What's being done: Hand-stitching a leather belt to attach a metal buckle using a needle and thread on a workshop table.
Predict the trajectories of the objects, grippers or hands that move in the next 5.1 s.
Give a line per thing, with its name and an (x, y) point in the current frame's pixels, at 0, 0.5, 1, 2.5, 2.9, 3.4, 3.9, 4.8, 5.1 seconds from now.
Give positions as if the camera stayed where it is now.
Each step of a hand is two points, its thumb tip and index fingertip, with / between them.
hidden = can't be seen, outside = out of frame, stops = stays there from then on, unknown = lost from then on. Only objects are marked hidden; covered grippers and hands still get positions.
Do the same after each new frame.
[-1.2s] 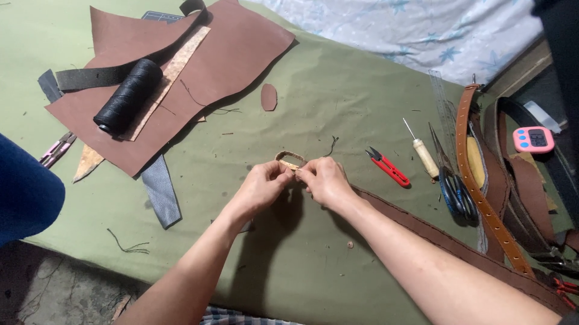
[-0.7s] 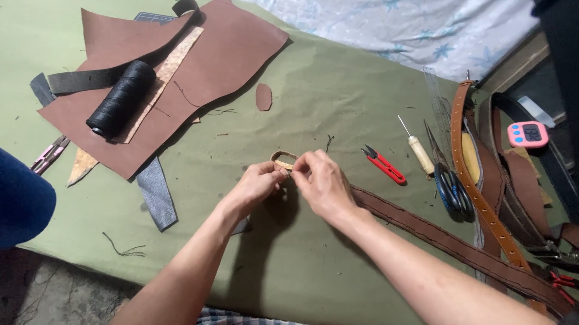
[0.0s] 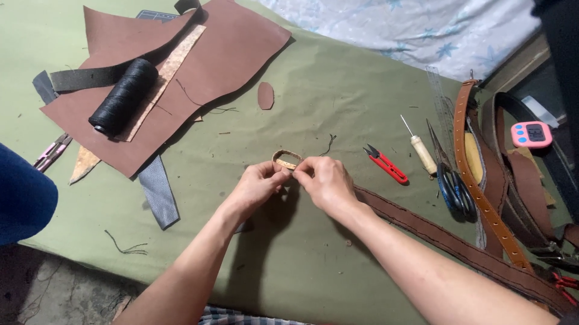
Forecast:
brown leather belt with buckle: (412, 223) (413, 223) (414, 224) (414, 224) (412, 220) (410, 222) (408, 222) (411, 223) (424, 231)
needle with black thread: (291, 175) (296, 173) (290, 180) (293, 169) (290, 160) (290, 166) (295, 173) stops
left hand: (291, 176)/(289, 178) (292, 176)/(291, 179) (277, 187)/(278, 180) (282, 163)/(280, 171) (270, 155)/(278, 162) (271, 161)/(277, 166) (271, 164)/(276, 166) (300, 180)/(298, 173) (295, 177)/(292, 176)
right hand: (300, 175)/(298, 179) (307, 174)/(303, 177) (316, 178)/(313, 178) (308, 164)/(308, 175) (306, 160)/(313, 161) (304, 160)/(304, 168) (302, 165)/(303, 172) (301, 180)/(301, 183) (371, 186)/(369, 189)

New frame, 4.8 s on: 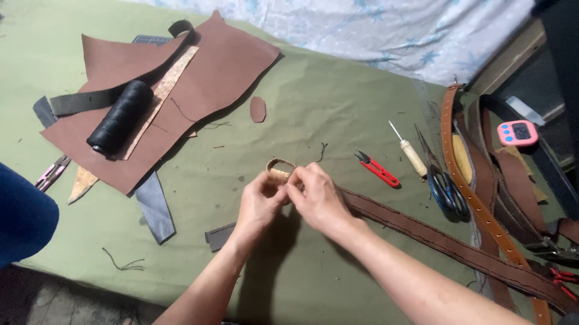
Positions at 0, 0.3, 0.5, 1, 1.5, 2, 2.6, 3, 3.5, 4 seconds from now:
brown leather belt with buckle: (403, 223) (416, 230) (411, 228) (413, 229) (413, 228) (407, 226) stops
blue-black handled scissors: (440, 180) (440, 180) (440, 180) (438, 174) (446, 171) (439, 154) (448, 173) (448, 173) (448, 173) (441, 168)
red thread snips: (378, 170) (378, 170) (378, 170) (378, 170) (378, 170) (378, 170) (377, 158) (383, 151) (377, 170) (377, 170)
needle with black thread: (286, 184) (285, 184) (281, 184) (283, 186) (286, 187) (283, 186) (281, 187) (279, 195) stops
left hand: (291, 187)/(288, 180) (286, 185)/(283, 184) (278, 184)/(275, 184) (280, 187)/(278, 187) (281, 186)/(279, 188) (280, 185)/(277, 186) (276, 182)/(275, 182) (272, 193)/(270, 191) (277, 200)/(276, 197) (274, 199)/(275, 199)
right hand: (291, 186)/(292, 190) (359, 188)/(358, 192) (439, 196)/(437, 201) (446, 200)/(454, 201) (458, 196)/(454, 194) (428, 178)/(427, 170) (377, 170)/(383, 171) (384, 164)/(390, 163) (402, 168)/(401, 165) (438, 171)/(454, 173)

